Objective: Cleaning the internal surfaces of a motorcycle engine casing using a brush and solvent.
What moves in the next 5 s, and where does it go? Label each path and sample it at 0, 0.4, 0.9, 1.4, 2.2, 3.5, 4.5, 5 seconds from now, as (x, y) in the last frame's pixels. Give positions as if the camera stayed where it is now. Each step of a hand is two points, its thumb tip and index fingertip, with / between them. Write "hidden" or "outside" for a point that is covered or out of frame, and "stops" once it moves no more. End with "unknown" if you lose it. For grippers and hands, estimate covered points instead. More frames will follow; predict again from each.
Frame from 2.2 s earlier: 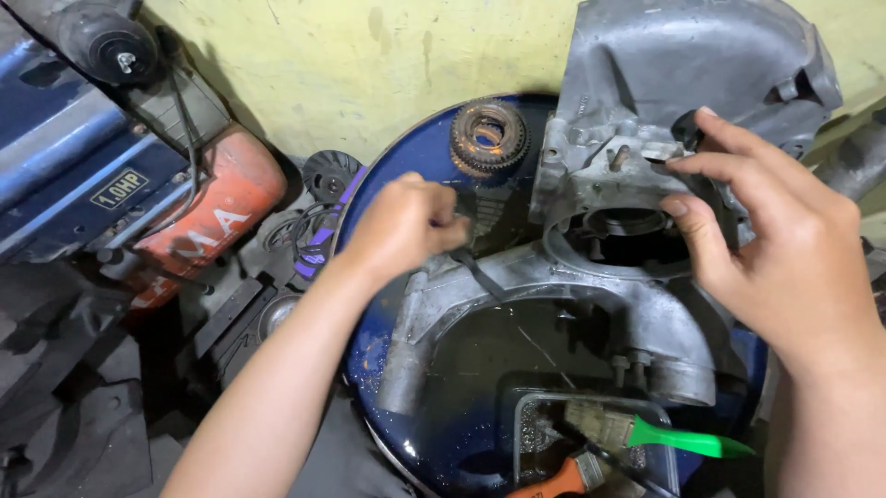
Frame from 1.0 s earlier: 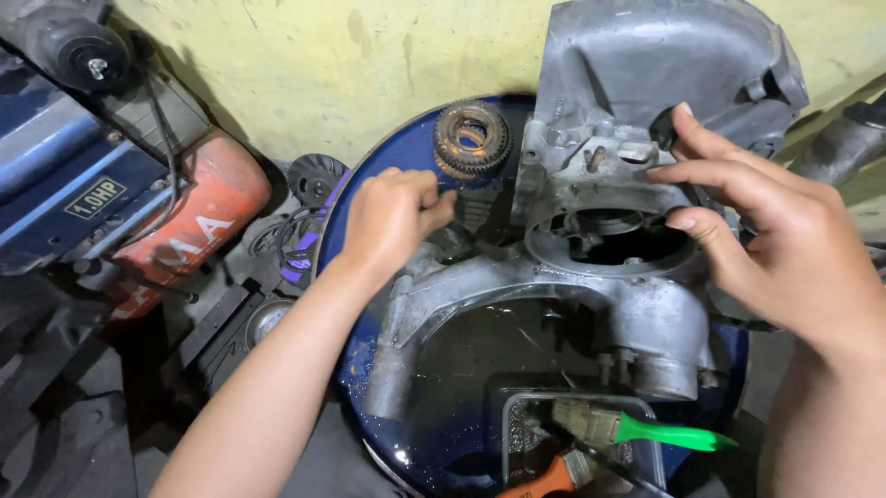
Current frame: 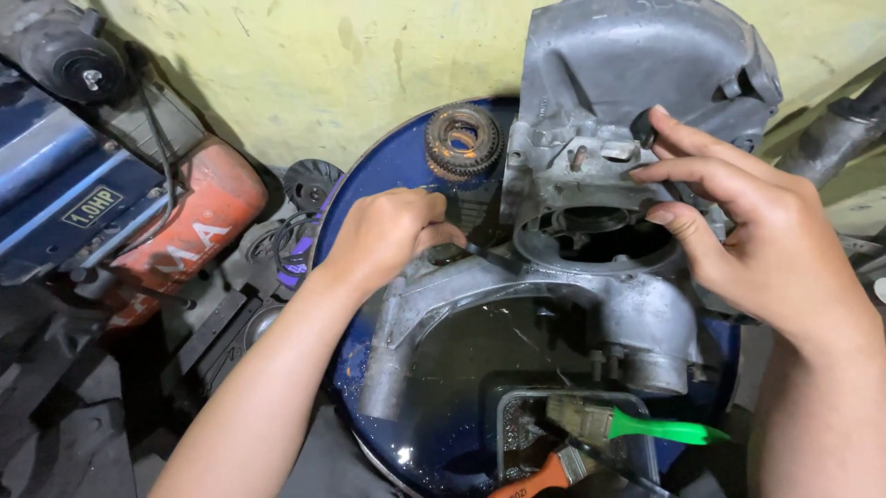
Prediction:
thin black scrubbing brush: (478, 252) (463, 251) (493, 257) (483, 254) (478, 260) (511, 269) (508, 271) (503, 270)
left hand: (463, 237)/(417, 232) (446, 233)/(419, 236) (482, 240)/(450, 250) (468, 236)/(427, 248) (463, 248)/(443, 253) (496, 259)/(464, 267) (492, 265)/(464, 280) (484, 264)/(448, 264)

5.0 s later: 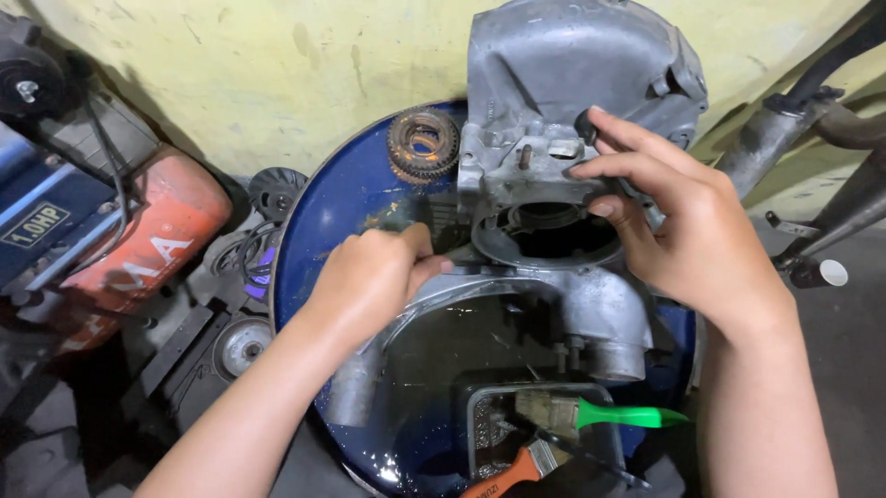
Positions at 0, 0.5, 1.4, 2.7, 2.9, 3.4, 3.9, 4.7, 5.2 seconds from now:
thin black scrubbing brush: (464, 270) (455, 266) (491, 274) (510, 274) (513, 276) (509, 281) (503, 273) (478, 264) (484, 272)
left hand: (445, 265)/(409, 266) (441, 255)/(403, 260) (481, 260)/(446, 282) (463, 279)/(484, 285) (457, 281)/(465, 308) (497, 282)/(444, 294) (487, 264)/(445, 275) (459, 250)/(409, 261) (470, 266)/(429, 277)

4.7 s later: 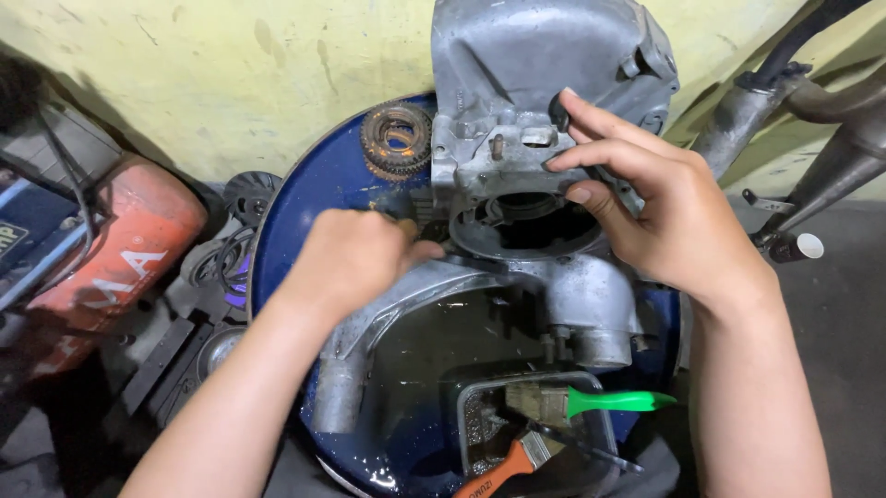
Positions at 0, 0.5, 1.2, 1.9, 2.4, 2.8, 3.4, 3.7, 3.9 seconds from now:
thin black scrubbing brush: (458, 260) (465, 268) (445, 261) (489, 280) (490, 279) (488, 275) (471, 271) (469, 266) (450, 261)
left hand: (439, 247)/(388, 261) (450, 263)/(409, 277) (431, 258)/(388, 264) (473, 290)/(427, 306) (476, 287)/(424, 304) (471, 286)/(421, 297) (458, 277)/(437, 279) (455, 259)/(414, 267) (436, 253)/(410, 247)

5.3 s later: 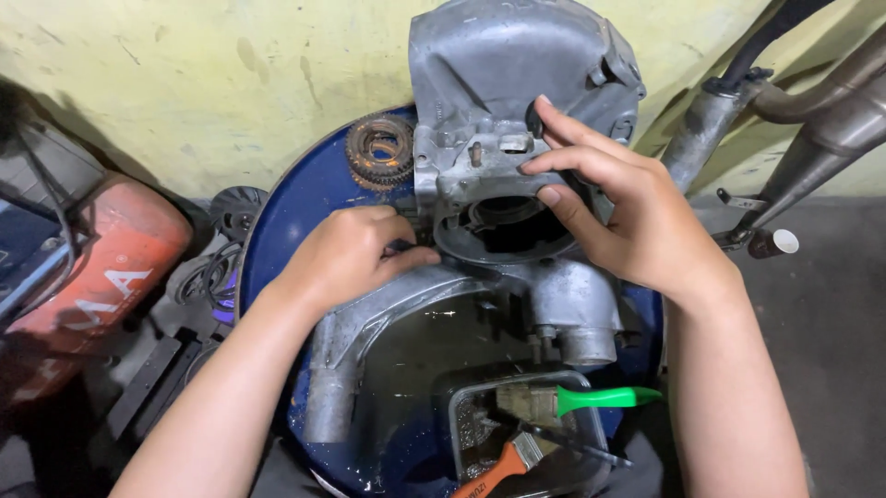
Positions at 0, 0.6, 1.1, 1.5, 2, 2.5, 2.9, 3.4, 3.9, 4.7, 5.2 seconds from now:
thin black scrubbing brush: (451, 263) (438, 258) (458, 262) (463, 267) (467, 270) (461, 270) (463, 271) (460, 269) (443, 262) (470, 278) (457, 268)
left hand: (434, 260)/(406, 250) (419, 252)/(379, 252) (437, 262)/(406, 258) (448, 267)/(415, 279) (451, 271)/(408, 275) (450, 271)/(397, 280) (451, 273)/(401, 289) (448, 269)/(398, 280) (435, 257)/(387, 263) (464, 274)/(398, 318) (446, 255)/(398, 281)

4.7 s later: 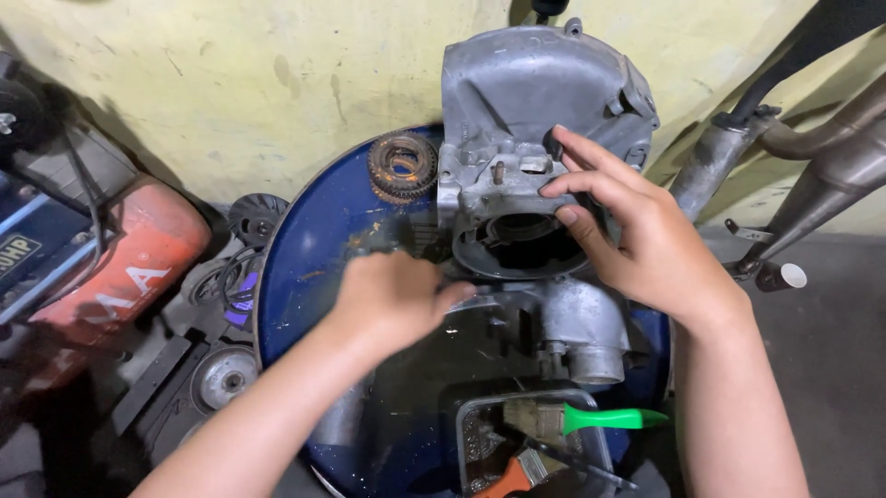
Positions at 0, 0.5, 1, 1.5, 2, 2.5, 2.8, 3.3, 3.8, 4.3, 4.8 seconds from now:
thin black scrubbing brush: (485, 289) (473, 280) (466, 281) (454, 277) (439, 277) (453, 279) (474, 280) (457, 279) (444, 280) (464, 282) (468, 280)
left hand: (478, 285)/(414, 324) (462, 267)/(415, 288) (455, 274)/(397, 296) (444, 269)/(377, 292) (428, 266)/(359, 293) (441, 271)/(386, 285) (466, 275)/(410, 295) (445, 273)/(384, 287) (427, 274)/(379, 283) (455, 273)/(403, 283) (455, 276)/(422, 265)

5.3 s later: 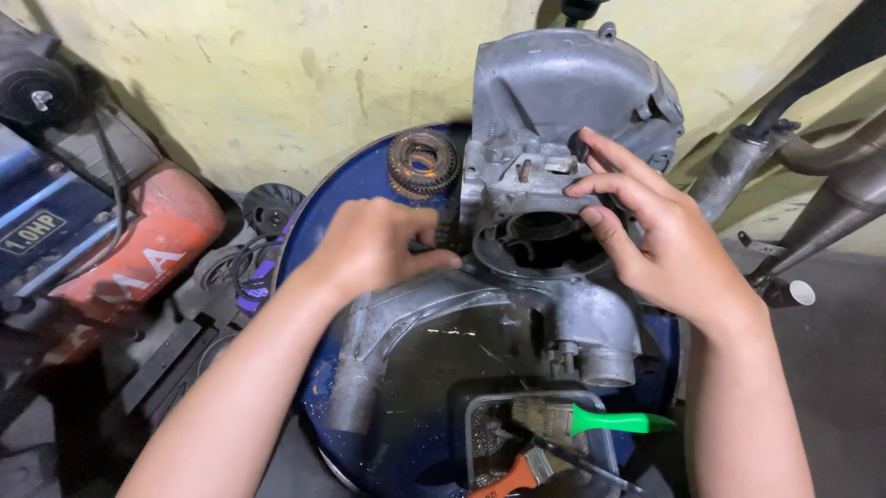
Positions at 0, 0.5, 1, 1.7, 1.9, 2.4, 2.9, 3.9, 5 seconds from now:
thin black scrubbing brush: (469, 267) (448, 251) (452, 251) (445, 254) (466, 264) (447, 268) (451, 271) (479, 288) (465, 280)
left hand: (456, 261)/(414, 251) (437, 240)/(405, 236) (441, 231)/(425, 235) (430, 241)/(407, 235) (458, 254)/(427, 251) (429, 265)/(404, 258) (431, 265)/(398, 259) (462, 299)/(451, 291) (447, 282)/(410, 280)

